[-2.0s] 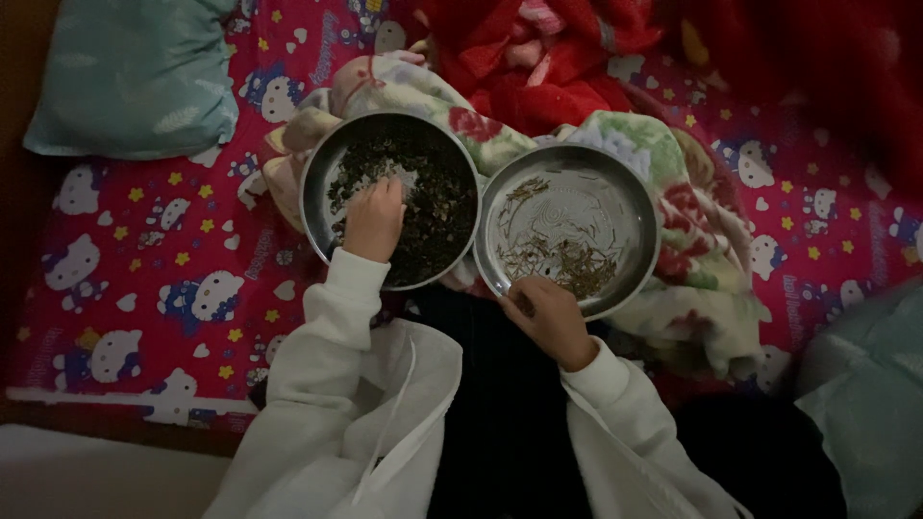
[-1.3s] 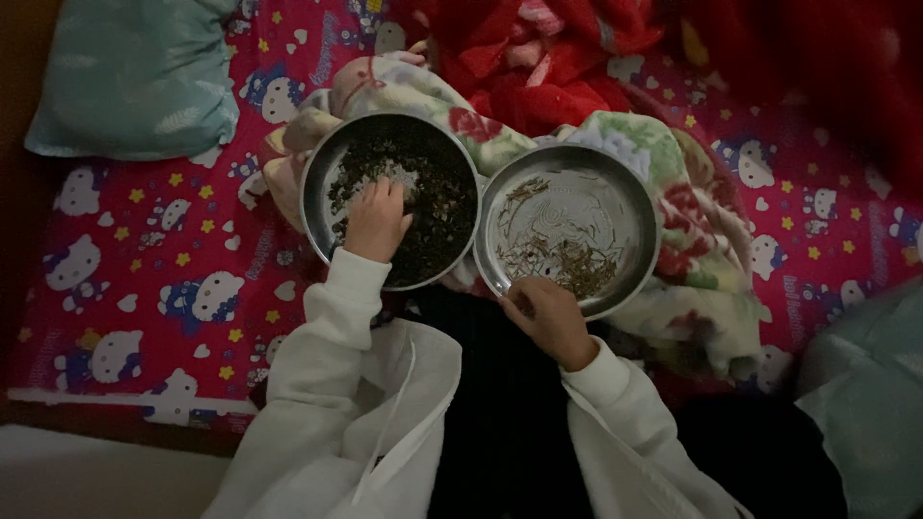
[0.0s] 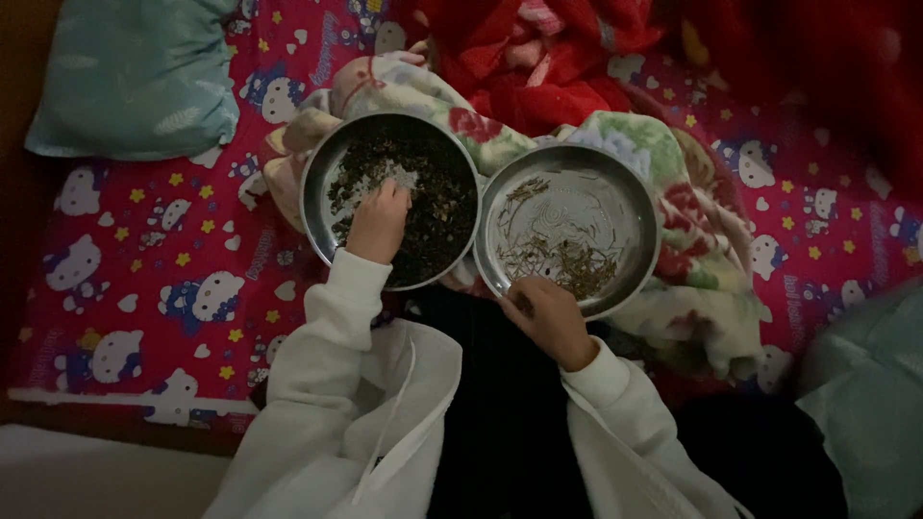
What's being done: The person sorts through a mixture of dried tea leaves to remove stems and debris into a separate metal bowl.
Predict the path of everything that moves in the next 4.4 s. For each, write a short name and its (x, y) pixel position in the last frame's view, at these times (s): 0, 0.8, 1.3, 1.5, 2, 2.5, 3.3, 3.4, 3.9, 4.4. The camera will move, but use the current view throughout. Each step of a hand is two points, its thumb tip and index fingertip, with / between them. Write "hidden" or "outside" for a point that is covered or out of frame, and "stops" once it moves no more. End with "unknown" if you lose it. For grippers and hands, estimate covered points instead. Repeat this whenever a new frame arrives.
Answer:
left hand: (402, 207)/(401, 206) (409, 213)/(402, 208) (411, 216)/(402, 209) (411, 214)/(403, 208) (413, 217)/(404, 204) (437, 212)/(423, 192) (413, 203)/(405, 196) (410, 200)/(400, 191) (416, 195)/(403, 171) (403, 176)/(407, 172)

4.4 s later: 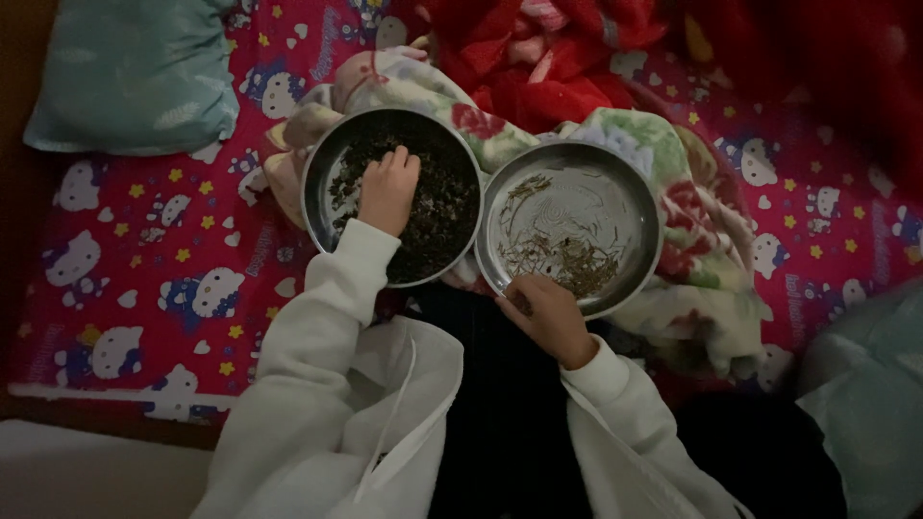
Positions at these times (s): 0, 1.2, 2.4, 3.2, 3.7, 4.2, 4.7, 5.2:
dried tea leaves: (424, 192) (420, 169) (425, 198) (425, 197) (406, 195) (389, 190) (386, 188) (374, 183)
left hand: (403, 174)/(407, 170) (445, 214)/(431, 200) (406, 185)/(407, 173) (403, 193)/(411, 179) (408, 214)/(397, 195) (403, 222)/(391, 218) (404, 228)/(393, 221) (424, 224)/(411, 201)
right hand: (501, 303)/(512, 297) (501, 302)/(513, 297) (502, 304)/(513, 301) (501, 306)/(514, 301) (480, 276)/(478, 264) (428, 215)/(428, 206) (437, 214)/(429, 206) (425, 205)/(423, 199)

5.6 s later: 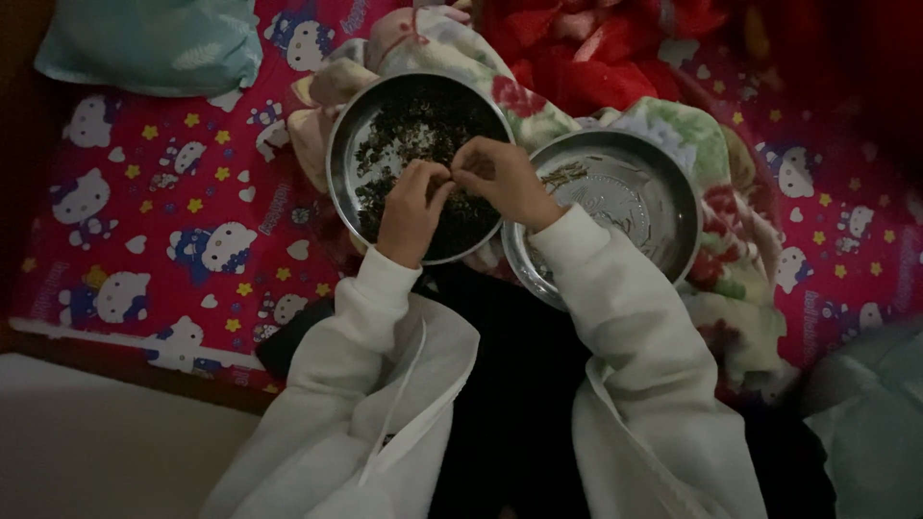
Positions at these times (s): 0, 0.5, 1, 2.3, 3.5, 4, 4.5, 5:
small tea stem: (451, 176) (452, 175) (451, 177) (529, 164) (500, 174) (472, 170) (470, 170) (504, 208)
left hand: (453, 184)/(443, 175) (447, 179)/(442, 177) (445, 179)/(442, 178) (524, 163)/(518, 159) (495, 175)/(493, 175) (464, 172)/(464, 174) (460, 173)/(462, 175) (433, 177)/(425, 176)
right hand: (455, 175)/(458, 168) (458, 179)/(460, 169) (453, 187)/(455, 168) (530, 174)/(536, 162) (501, 189)/(507, 177) (479, 180)/(483, 172) (478, 174)/(478, 170) (505, 215)/(506, 205)

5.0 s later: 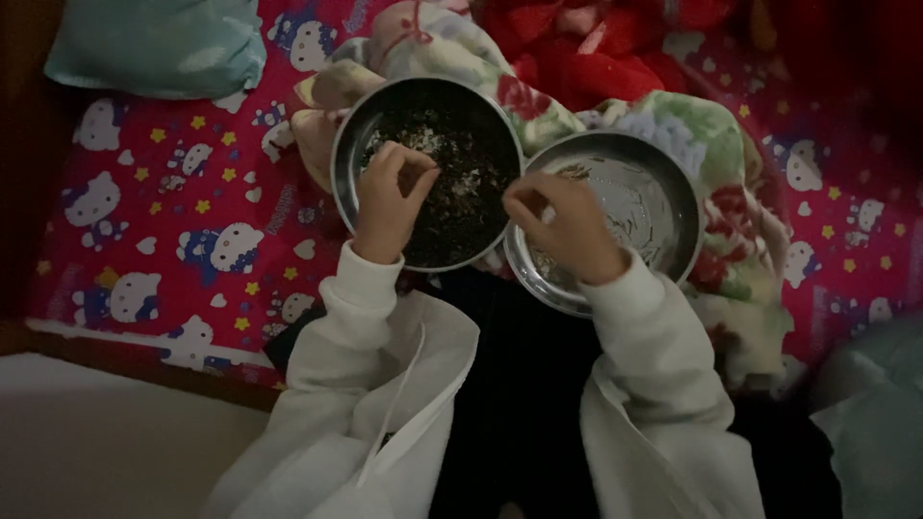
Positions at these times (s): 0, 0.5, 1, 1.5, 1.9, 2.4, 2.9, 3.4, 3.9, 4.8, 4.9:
dried tea leaves: (447, 173) (447, 173) (446, 162) (452, 157) stops
small tea stem: hidden hidden hidden hidden hidden (433, 131) (502, 241) (526, 263) (572, 254) hidden hidden
left hand: (435, 168)/(426, 166) (419, 166)/(409, 169) (441, 124)/(426, 120) (421, 119)/(425, 116) (418, 123)/(424, 111) (428, 138)/(426, 132) (497, 229)/(488, 222) (522, 267)/(516, 256) (451, 224)/(430, 205) (439, 187)/(432, 167) (443, 187)/(436, 161)
right hand: (507, 205)/(508, 195) (515, 274)/(517, 266) (498, 297)/(497, 287) (497, 297)/(497, 286) (497, 297)/(498, 284) (496, 297)/(496, 286) (518, 273)/(515, 265) (525, 266)/(526, 264) (567, 252)/(578, 263) (536, 265)/(554, 275) (535, 268)/(553, 278)

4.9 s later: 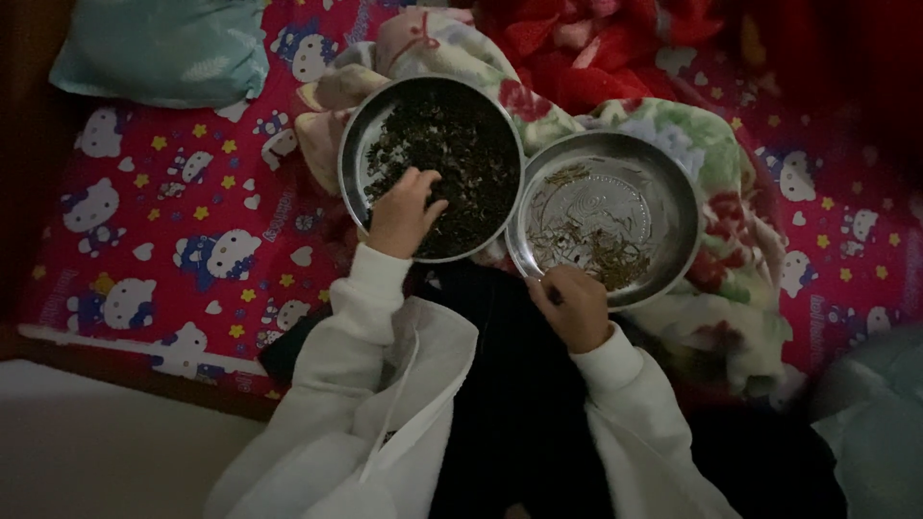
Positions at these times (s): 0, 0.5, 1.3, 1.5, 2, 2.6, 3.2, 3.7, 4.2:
left hand: (441, 202)/(433, 177) (416, 169)/(402, 164) (419, 176)/(411, 159) (422, 174)/(416, 161) (423, 171)/(412, 166) (422, 162)/(418, 156) (420, 202)/(399, 173) (422, 192)/(410, 174) (417, 208)/(405, 194)

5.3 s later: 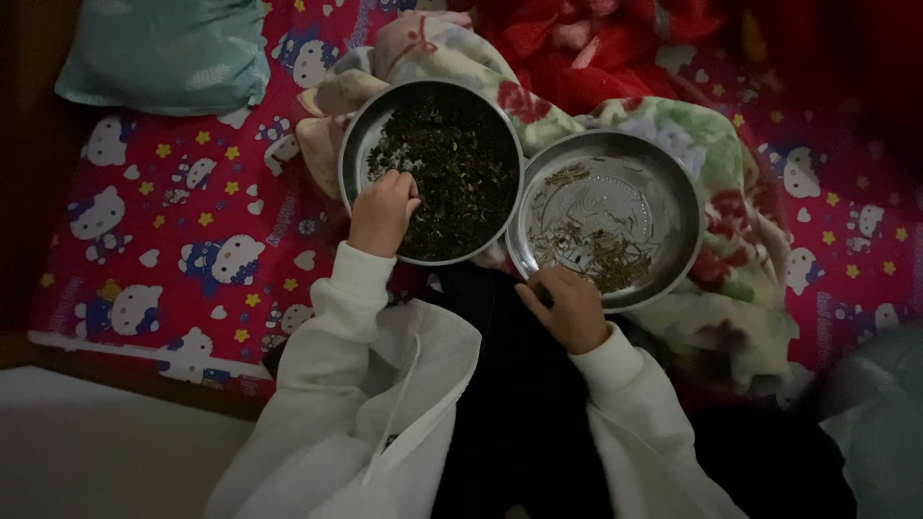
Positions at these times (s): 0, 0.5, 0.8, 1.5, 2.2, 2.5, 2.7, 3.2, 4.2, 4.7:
left hand: (419, 201)/(408, 194) (421, 205)/(409, 198) (424, 207)/(409, 199) (425, 207)/(412, 197) (423, 202)/(414, 196) (433, 205)/(418, 196) (444, 220)/(424, 201) (442, 221)/(424, 212) stops

